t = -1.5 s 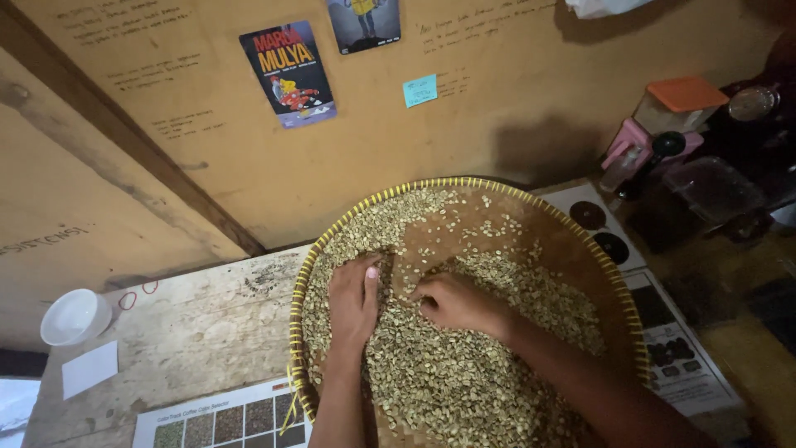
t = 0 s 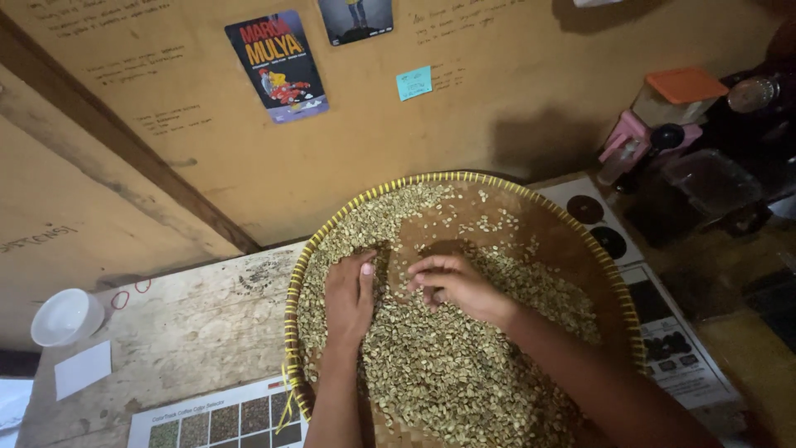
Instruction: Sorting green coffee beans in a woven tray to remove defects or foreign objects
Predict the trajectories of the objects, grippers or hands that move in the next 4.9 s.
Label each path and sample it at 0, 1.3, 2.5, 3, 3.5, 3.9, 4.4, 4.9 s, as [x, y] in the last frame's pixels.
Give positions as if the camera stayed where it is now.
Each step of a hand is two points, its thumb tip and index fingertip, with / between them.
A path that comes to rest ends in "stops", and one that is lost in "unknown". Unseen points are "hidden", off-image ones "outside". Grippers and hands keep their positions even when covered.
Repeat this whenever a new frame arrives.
pile of green coffee beans: [445, 330] [444, 333] [435, 322] [435, 320] [437, 315] [437, 316] [443, 317] [438, 304]
left hand: [367, 267]/[375, 255] [367, 267]/[376, 255] [367, 270]/[376, 255] [368, 272]/[376, 257] [371, 268]/[378, 256] [370, 271]/[377, 256] [429, 291]/[430, 272] [312, 282]/[328, 258]
right hand: [417, 277]/[409, 271] [403, 302]/[407, 294] [452, 343]/[435, 319] [452, 368]/[436, 347] [482, 312]/[488, 282] [486, 372]/[465, 338] [491, 363]/[485, 314] [363, 431]/[348, 399]

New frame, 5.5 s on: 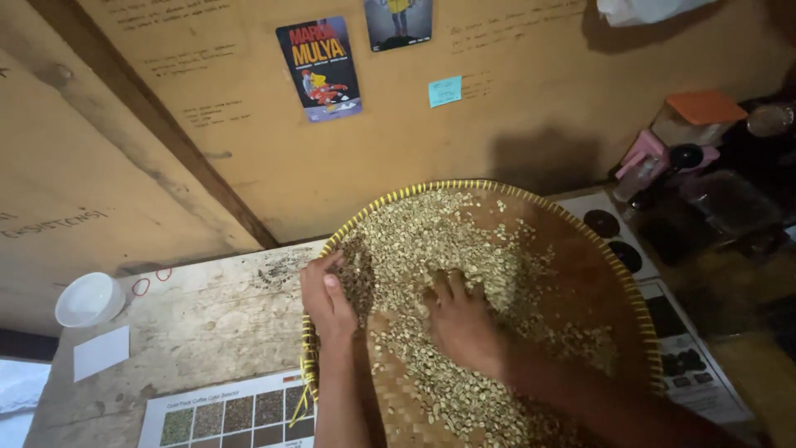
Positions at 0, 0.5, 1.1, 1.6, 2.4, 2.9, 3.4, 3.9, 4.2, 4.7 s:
left hand: [324, 279]/[342, 252] [312, 281]/[328, 256] [329, 275]/[340, 253] [443, 297]/[453, 278] [416, 276]/[414, 262] [411, 274]/[411, 261] [409, 274]/[410, 261] stops
right hand: [422, 322]/[421, 291] [350, 340]/[352, 322] [443, 314]/[437, 288] [476, 365]/[458, 337] [447, 340]/[436, 340] [441, 340]/[444, 341] [442, 340]/[439, 341] [449, 327]/[443, 337] [431, 335]/[434, 339] [428, 339]/[425, 343]

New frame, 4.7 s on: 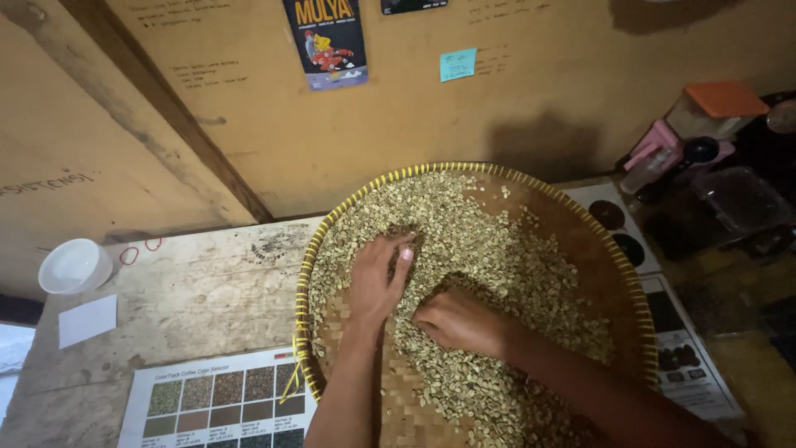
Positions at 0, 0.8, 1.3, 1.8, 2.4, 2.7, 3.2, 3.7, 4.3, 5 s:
left hand: [407, 253]/[411, 241] [409, 253]/[416, 239] [404, 255]/[408, 242] [399, 254]/[406, 242] [393, 250]/[399, 236] stops
right hand: [427, 324]/[423, 328] [524, 317]/[536, 341] [761, 258]/[763, 291] [497, 442]/[467, 403] outside/[414, 426] [448, 372]/[434, 360] [456, 384]/[442, 372] [497, 380]/[484, 369] [513, 323]/[503, 304] [443, 339]/[434, 315]

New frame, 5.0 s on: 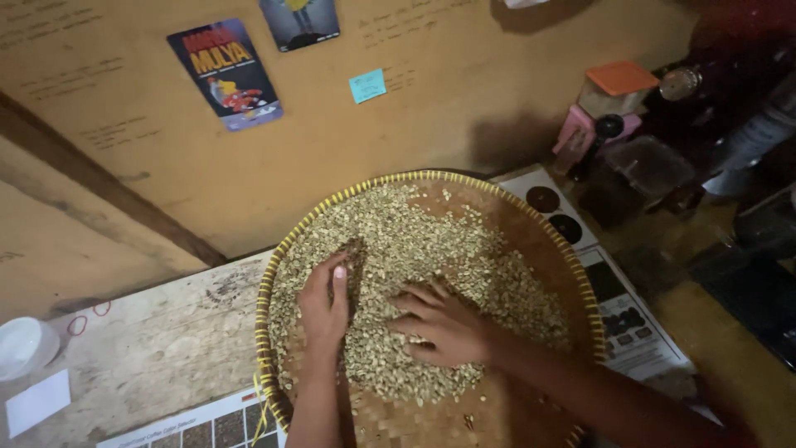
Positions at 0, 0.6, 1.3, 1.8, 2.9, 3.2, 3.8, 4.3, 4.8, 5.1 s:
left hand: [337, 268]/[344, 253] [349, 272]/[354, 261] [394, 284]/[403, 267] [370, 277]/[373, 266] [350, 268]/[351, 257] [344, 269]/[349, 255] stops
right hand: [401, 346]/[390, 325] [409, 318]/[400, 299] [414, 289]/[411, 266] [420, 287]/[416, 259] [397, 317]/[388, 304] [386, 373]/[381, 376] [377, 374]/[373, 369] [383, 361]/[385, 367] [392, 360]/[389, 367] [380, 356]/[398, 374]

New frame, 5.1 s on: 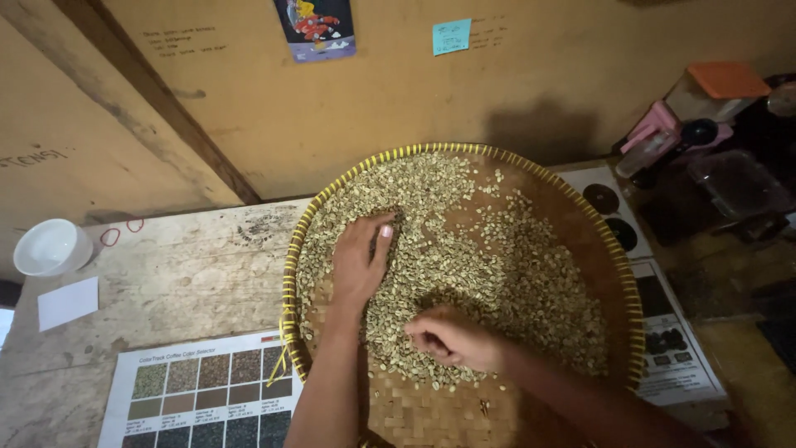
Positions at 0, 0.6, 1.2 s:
right hand: [410, 328]/[426, 350] [402, 342]/[397, 345] [421, 327]/[425, 336]

